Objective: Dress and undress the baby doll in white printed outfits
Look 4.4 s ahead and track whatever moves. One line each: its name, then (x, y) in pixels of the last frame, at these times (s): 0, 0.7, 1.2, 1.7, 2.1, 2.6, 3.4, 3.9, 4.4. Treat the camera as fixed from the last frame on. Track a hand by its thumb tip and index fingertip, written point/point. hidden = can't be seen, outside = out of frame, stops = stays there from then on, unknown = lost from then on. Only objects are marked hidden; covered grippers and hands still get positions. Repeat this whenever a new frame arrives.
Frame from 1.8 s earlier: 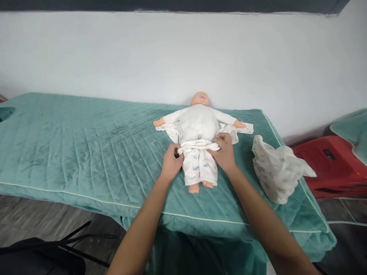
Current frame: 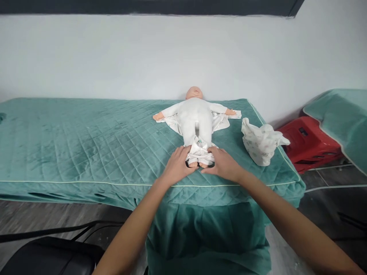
white baby pants with teal print: (200, 154) (204, 178) (191, 162) (228, 201) hidden (220, 172) (171, 128) (173, 152) (174, 152)
left hand: (196, 165)/(194, 148) (186, 187)/(189, 179) unknown
right hand: (202, 170)/(205, 153) (217, 183)/(216, 175) (210, 125)/(230, 117) unknown

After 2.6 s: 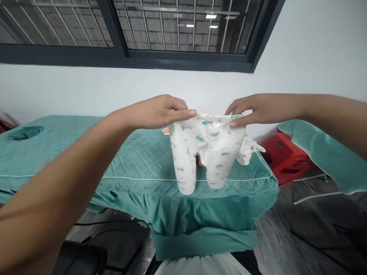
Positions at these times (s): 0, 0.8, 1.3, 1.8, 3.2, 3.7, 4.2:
baby doll: (194, 130) (194, 130) (194, 133) (191, 128) (140, 127) stops
white baby pants with teal print: (205, 145) (181, 132) (178, 155) (179, 155) (179, 155) (178, 153) (185, 163)
white baby shirt with teal print: (213, 135) (213, 135) (213, 135) (213, 135) (213, 135) (201, 137) (201, 137)
left hand: (196, 121)/(181, 125) (185, 134)/(176, 126) (174, 141)/(170, 135) (189, 126)/(191, 130) (131, 131)/(135, 136) (169, 140)/(165, 141) (195, 144)/(202, 140)
right hand: (230, 127)/(235, 126) (180, 102)/(182, 105) (190, 120)/(195, 113) (189, 116)/(194, 116) (165, 119)/(168, 123) (197, 126)/(199, 127) (204, 123)/(202, 124)

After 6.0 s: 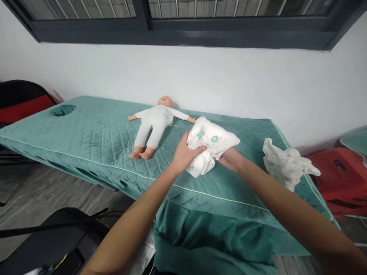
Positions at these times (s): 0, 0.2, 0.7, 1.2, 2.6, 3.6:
white baby pants with teal print: (206, 139) (179, 142) (48, 247) outside hidden (117, 204)
white baby shirt with teal print: (206, 158) (180, 165) (69, 254) outside hidden (124, 206)
cream baby wrap shirt with faint print: (285, 166) (285, 166) (285, 166) (285, 166) (285, 166) (216, 140)
cream baby pants with faint print: (302, 167) (302, 167) hidden hidden (302, 162) (236, 151)
left hand: (207, 148)/(197, 133) (175, 148)/(167, 138) (46, 245)/(25, 258) (86, 235)/(83, 226) (210, 202)/(203, 212) (217, 147)/(217, 142)
right hand: (207, 138)/(198, 132) (201, 157)/(198, 148) (208, 194)/(205, 184) (204, 238)/(203, 239) (284, 166)/(295, 160) (225, 147)/(227, 139)

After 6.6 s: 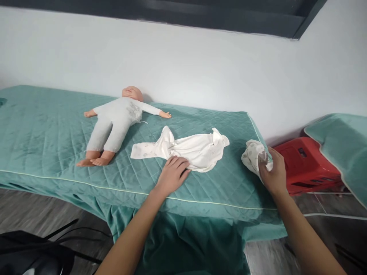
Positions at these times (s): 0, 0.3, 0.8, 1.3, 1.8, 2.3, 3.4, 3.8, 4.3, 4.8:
cream baby wrap shirt with faint print: (192, 150) (192, 150) (191, 148) (187, 152) (206, 157) (205, 141) (190, 151) (192, 145) (194, 137) (194, 138)
left hand: (189, 170)/(191, 165) (189, 170)/(190, 166) (181, 165)/(185, 163) (165, 103)/(170, 109) (195, 133)/(204, 125) (158, 113)/(174, 104) (180, 138)/(182, 133) (185, 132)/(182, 122) (186, 123)/(182, 116) (186, 123)/(182, 119)

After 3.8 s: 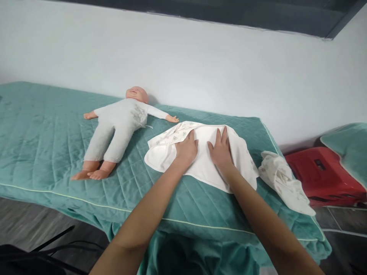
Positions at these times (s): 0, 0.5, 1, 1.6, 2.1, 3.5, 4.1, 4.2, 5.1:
cream baby wrap shirt with faint print: (202, 154) (204, 144) (203, 145) (203, 145) (207, 146) (209, 147) stops
left hand: (196, 140)/(192, 129) (196, 129)/(192, 121) (196, 129)/(191, 124) (196, 139)/(189, 133) (153, 137)/(151, 135) (168, 136)/(171, 130) (163, 133)/(166, 132) (166, 134)/(167, 133) (205, 159)/(202, 161)
right hand: (210, 143)/(218, 129) (211, 133)/(215, 123) (209, 134)/(214, 125) (207, 139)/(214, 131) (190, 142)/(196, 131) (199, 131)/(198, 125) stops

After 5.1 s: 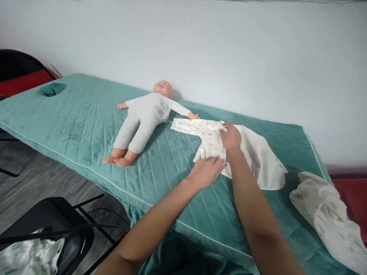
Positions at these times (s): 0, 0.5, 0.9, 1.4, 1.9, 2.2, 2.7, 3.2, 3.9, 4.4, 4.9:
cream baby wrap shirt with faint print: (232, 153) (228, 152) (230, 151) (231, 152) (230, 151) (227, 149) (229, 149) (230, 150) (226, 149) (227, 153) (227, 154)
left hand: (224, 166)/(220, 167) (180, 146)/(177, 141) (194, 152)/(197, 144) (197, 153)/(203, 147) (200, 155)/(207, 154) (207, 160)/(212, 160) (214, 167)/(216, 167) (232, 176)/(230, 173) (228, 170)/(222, 174) (208, 164)/(204, 168) (185, 149)/(185, 151)
right hand: (222, 131)/(222, 126) (218, 126)/(217, 123) (211, 137)/(205, 133) (196, 165)/(195, 151) (202, 165)/(200, 164) (262, 148)/(261, 145) (289, 150)/(290, 152) (255, 152)/(254, 150) (226, 153)/(235, 144) (249, 185)/(248, 187) (225, 169)/(223, 168)

